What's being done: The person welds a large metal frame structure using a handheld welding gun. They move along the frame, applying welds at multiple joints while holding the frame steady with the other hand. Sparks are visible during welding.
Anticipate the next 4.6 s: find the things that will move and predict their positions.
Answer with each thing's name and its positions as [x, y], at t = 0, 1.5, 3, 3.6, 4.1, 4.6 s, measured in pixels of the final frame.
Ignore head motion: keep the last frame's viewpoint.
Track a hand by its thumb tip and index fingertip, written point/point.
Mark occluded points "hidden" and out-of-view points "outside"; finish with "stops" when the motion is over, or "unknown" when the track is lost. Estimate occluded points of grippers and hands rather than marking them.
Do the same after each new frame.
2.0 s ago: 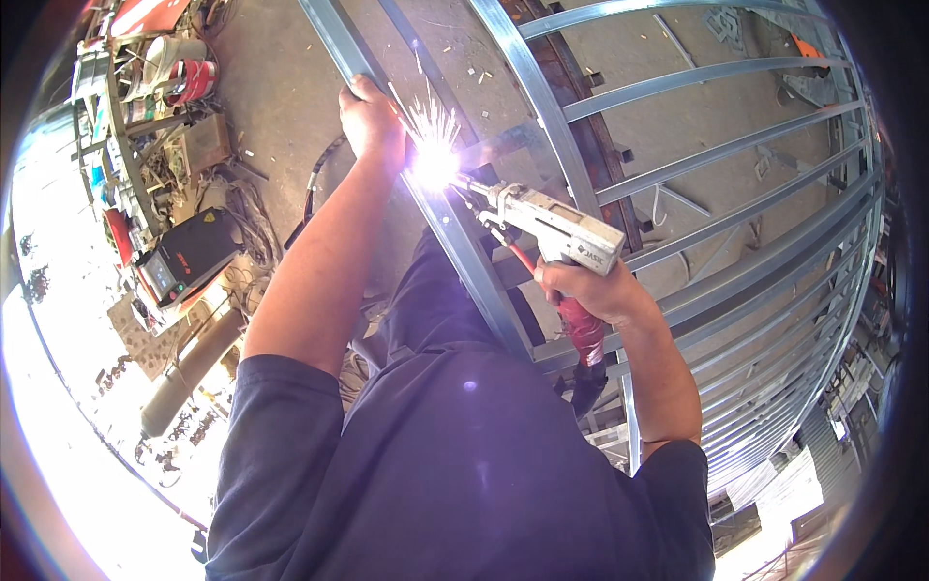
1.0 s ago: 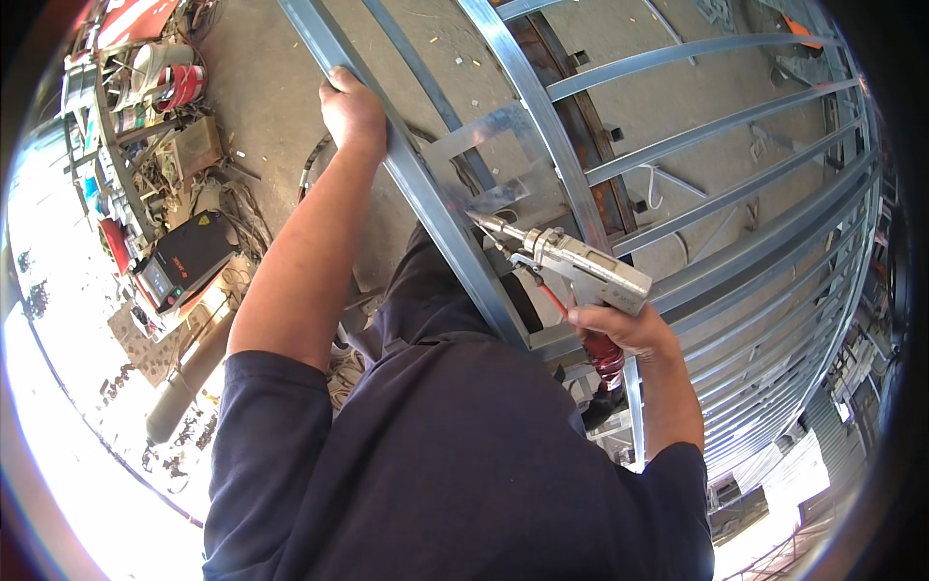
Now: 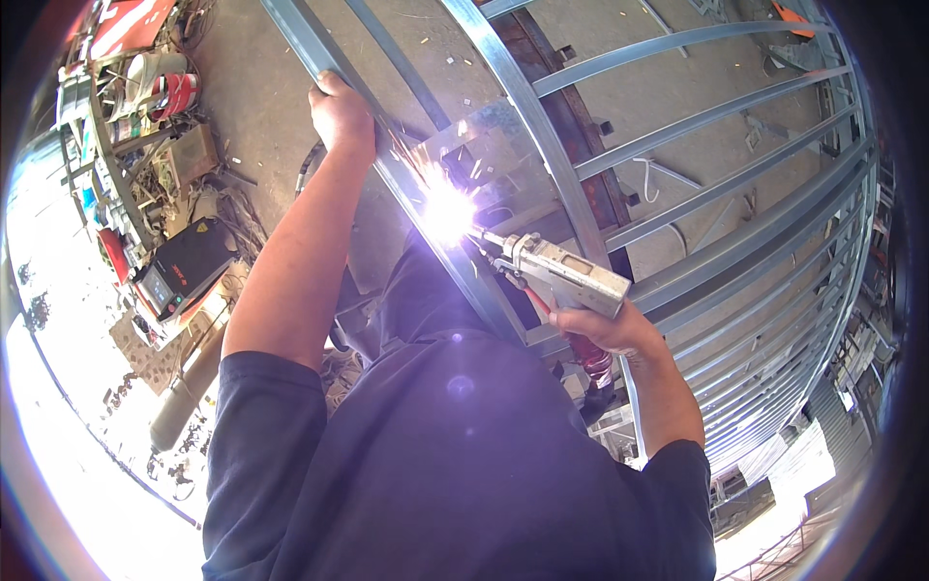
handheld welding gun: [559, 272] [633, 532] [550, 347] stops
left hand: [323, 75]/[330, 82] [334, 55]/[345, 64] [417, 248]/[444, 244] [367, 170]/[391, 182] [367, 161]/[391, 174] [369, 159]/[392, 172]
right hand: [553, 317]/[549, 288] [578, 555]/[617, 496] [518, 342]/[568, 356] [521, 329]/[568, 351] stops

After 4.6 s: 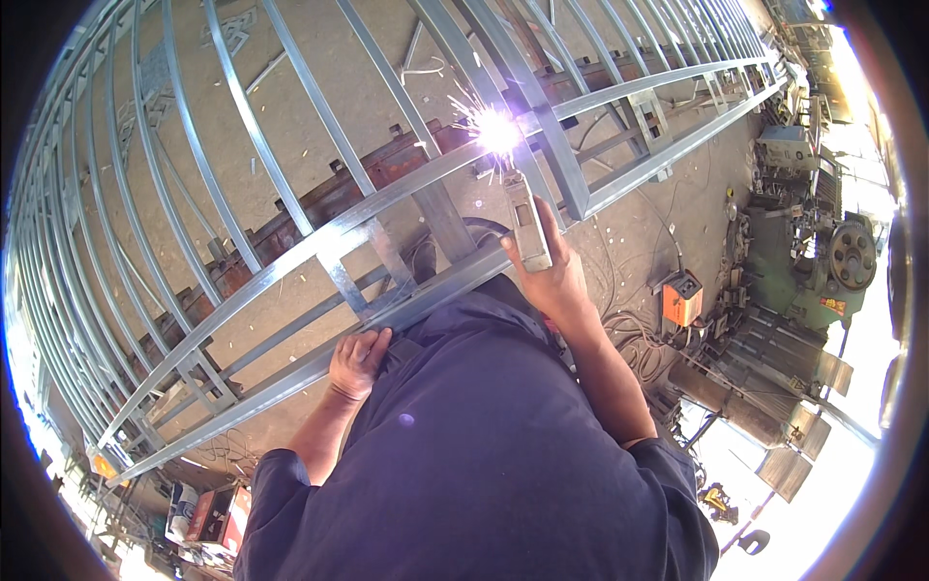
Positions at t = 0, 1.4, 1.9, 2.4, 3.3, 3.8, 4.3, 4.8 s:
handheld welding gun: [524, 215] [537, 228] [529, 229] [572, 222] [564, 194] [563, 196] [565, 201] [568, 206]
left hand: [378, 347]/[387, 332] [378, 347]/[383, 331] [386, 342]/[386, 330] [382, 348]/[376, 351] [395, 338]/[384, 350] [386, 351]/[380, 359] stops
right hand: [508, 243]/[538, 196] [524, 261]/[551, 209] [518, 260]/[543, 212] [553, 250]/[573, 208] [553, 220]/[568, 174] [551, 222]/[568, 174] [552, 227]/[572, 179] [556, 230]/[575, 182]

